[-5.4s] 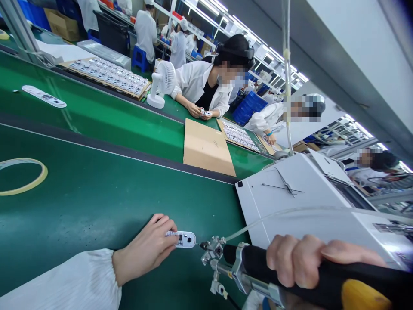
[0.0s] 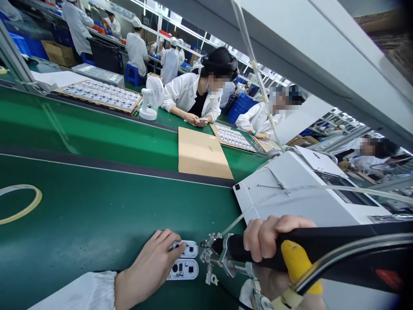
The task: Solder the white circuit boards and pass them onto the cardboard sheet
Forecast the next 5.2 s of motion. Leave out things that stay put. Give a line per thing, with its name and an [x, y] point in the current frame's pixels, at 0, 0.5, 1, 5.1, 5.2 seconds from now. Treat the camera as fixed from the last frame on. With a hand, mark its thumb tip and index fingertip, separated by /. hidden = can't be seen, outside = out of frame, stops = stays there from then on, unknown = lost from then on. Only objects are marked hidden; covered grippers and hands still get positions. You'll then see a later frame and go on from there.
black corded soldering/driver tool: [303, 251] [293, 245] [304, 259] [349, 232] [349, 232]
white oval circuit board: [180, 250] [180, 250] [178, 240] [177, 245] [174, 247]
left hand: [171, 252]/[188, 247] [175, 251]/[185, 249] [177, 243]/[181, 247] [164, 240]/[165, 246] [165, 237]/[166, 243]
right hand: [305, 255]/[280, 230] [303, 264]/[277, 226] [360, 283]/[319, 234] [208, 252]/[205, 242] [182, 248]/[178, 249]

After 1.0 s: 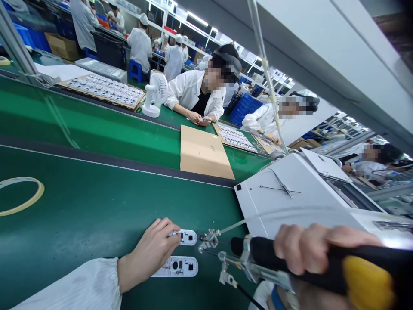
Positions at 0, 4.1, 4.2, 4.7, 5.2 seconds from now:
black corded soldering/driver tool: [310, 263] [358, 237] stops
left hand: [178, 241]/[181, 245] [165, 238]/[165, 244] [166, 235]/[167, 241] [160, 235]/[163, 245] [153, 245]/[162, 252]
right hand: [373, 290]/[328, 238] [210, 252]/[208, 242] [183, 247]/[179, 247] [168, 230]/[172, 236] [164, 228]/[170, 232]

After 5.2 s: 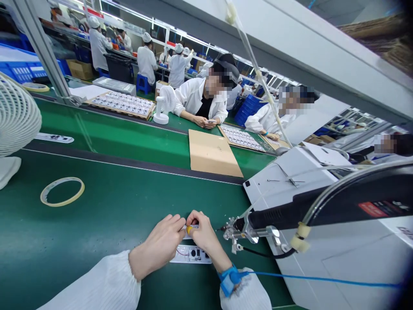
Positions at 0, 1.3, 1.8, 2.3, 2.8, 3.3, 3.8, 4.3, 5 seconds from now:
left hand: [172, 233]/[181, 240] [180, 229]/[184, 234] [176, 230]/[179, 232] [176, 227]/[179, 230] [172, 243]/[173, 250] [174, 242]/[175, 250] [170, 243]/[174, 256] [175, 250]/[173, 264] [172, 254]/[177, 264]
right hand: [180, 220]/[186, 224] [189, 234]/[186, 233] [188, 234]/[184, 232] [186, 231]/[184, 230] [192, 258]/[188, 254] [191, 254]/[189, 249] [191, 253]/[188, 248] [192, 257]/[186, 248] [184, 254]/[180, 255]

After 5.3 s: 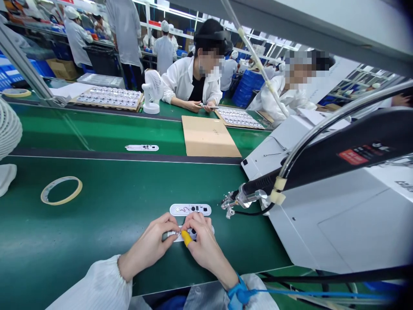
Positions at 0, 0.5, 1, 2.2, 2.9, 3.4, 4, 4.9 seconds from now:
black corded soldering/driver tool: [329, 162] [329, 162] [329, 162] [329, 162] [341, 133] [369, 135] [377, 138] [338, 139]
white oval circuit board: [190, 233] [190, 234] [190, 233] [193, 220] [195, 222] [208, 139] [215, 130] [215, 130]
white oval circuit board: [190, 209] [190, 209] [190, 209] [190, 209] [192, 210] [202, 134] [202, 117] [202, 117]
white oval circuit board: [142, 147] [142, 147] [142, 147] [183, 173] stops
left hand: [176, 233]/[182, 235] [177, 232]/[179, 240] [172, 233]/[175, 236] [179, 181]/[177, 177] [182, 228]/[181, 216] [210, 152]/[207, 151] [229, 159]/[228, 165] [128, 135]/[124, 134]
right hand: [189, 234]/[183, 234] [188, 236]/[183, 237] [190, 238]/[184, 234] [302, 167]/[338, 161] [307, 132]/[304, 128] [322, 136]/[326, 128] [324, 139]/[331, 131] unknown

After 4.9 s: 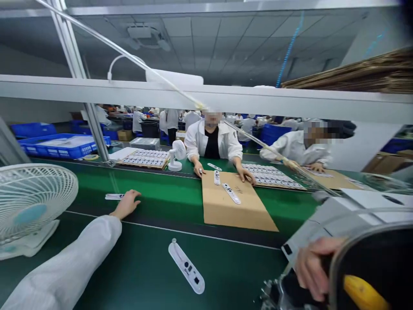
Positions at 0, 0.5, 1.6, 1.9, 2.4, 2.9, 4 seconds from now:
black corded soldering/driver tool: outside [397, 278] [388, 285] outside outside outside outside
white oval circuit board: [187, 267] [187, 267] [185, 278] outside outside stops
white oval circuit board: [117, 196] hidden [188, 261] [194, 309] outside stops

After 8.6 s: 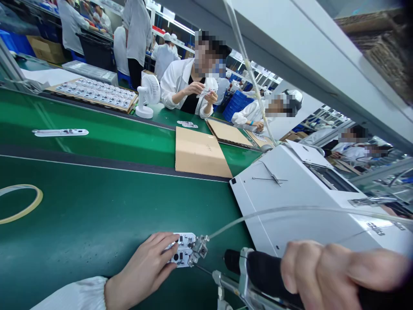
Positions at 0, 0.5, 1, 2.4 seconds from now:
black corded soldering/driver tool: [303, 277] [275, 247] [253, 224] [263, 245]

